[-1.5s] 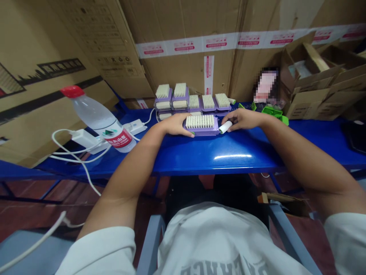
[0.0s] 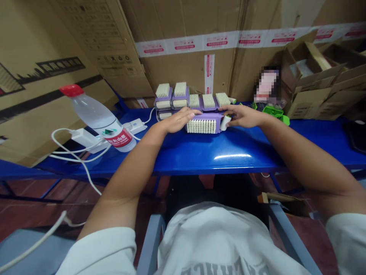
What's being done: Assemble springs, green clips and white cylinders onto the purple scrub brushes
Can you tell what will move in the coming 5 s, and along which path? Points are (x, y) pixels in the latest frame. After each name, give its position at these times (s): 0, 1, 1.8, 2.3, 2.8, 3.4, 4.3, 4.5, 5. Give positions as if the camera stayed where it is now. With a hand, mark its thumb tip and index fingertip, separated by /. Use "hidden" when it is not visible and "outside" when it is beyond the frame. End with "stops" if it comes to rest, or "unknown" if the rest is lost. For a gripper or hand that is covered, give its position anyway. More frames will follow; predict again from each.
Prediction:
left hand: (194, 114)/(201, 113) (196, 123)/(197, 114) stops
right hand: (225, 128)/(215, 113) (228, 120)/(225, 106) (223, 125)/(218, 111) (221, 125)/(218, 111) (221, 125)/(217, 111) (220, 127)/(217, 113) (219, 126)/(217, 120) (218, 120)/(218, 119) (217, 120)/(218, 118)

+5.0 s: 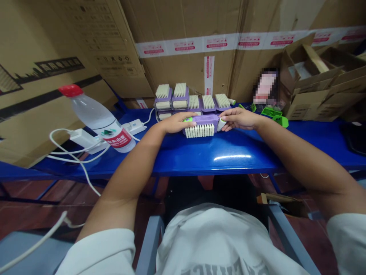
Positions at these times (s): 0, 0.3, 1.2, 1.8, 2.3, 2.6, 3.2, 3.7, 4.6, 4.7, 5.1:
right hand: (218, 121)/(218, 119) (218, 121)/(218, 118) (218, 120)/(218, 118) (217, 119)/(218, 118) (217, 120)/(217, 118) (221, 127)/(221, 119) stops

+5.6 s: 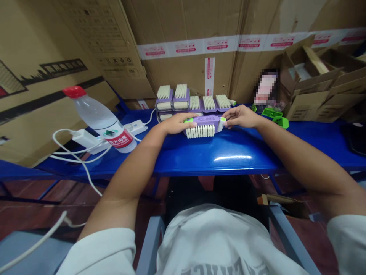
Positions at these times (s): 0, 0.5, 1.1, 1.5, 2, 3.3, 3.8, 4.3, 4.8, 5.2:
purple scrub brush: (202, 126) (202, 126) (202, 126) (202, 126) (202, 126) (202, 126) (202, 124) (204, 121) (207, 121) (208, 120)
white cylinder with green clip: (222, 124) (221, 124) (221, 124) (220, 124) (221, 124) (221, 124) (221, 123) (223, 118) (227, 117) (228, 116)
right hand: (222, 129)/(221, 121) (221, 127)/(220, 120) (221, 128)/(220, 121) (221, 128)/(220, 121) (221, 128)/(220, 121) (219, 128)/(219, 122) (218, 127)/(218, 124) (218, 125)/(211, 114) stops

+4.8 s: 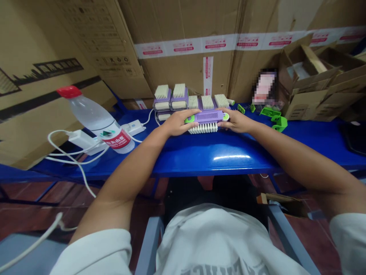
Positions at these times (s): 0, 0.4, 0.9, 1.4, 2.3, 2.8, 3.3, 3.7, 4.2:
right hand: (215, 127)/(209, 114) (217, 126)/(211, 114) (219, 125)/(211, 115) (218, 132)/(211, 114) (216, 130)/(209, 117) (221, 127)/(209, 117) (221, 134)/(209, 117) (218, 131)/(209, 118) (220, 130)/(209, 118)

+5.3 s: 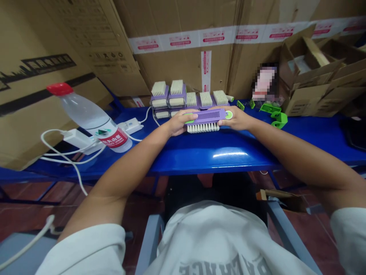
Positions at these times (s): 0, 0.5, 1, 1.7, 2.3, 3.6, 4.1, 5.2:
left hand: (199, 116)/(202, 115) (200, 120)/(204, 119) (200, 120)/(204, 119) (200, 120)/(205, 120) (198, 133)/(202, 120) (201, 129)/(202, 114) stops
right hand: (216, 127)/(206, 115) (218, 127)/(206, 118) (218, 128)/(206, 119) (217, 129)/(206, 120) (218, 124)/(208, 119) (221, 125)/(213, 118) stops

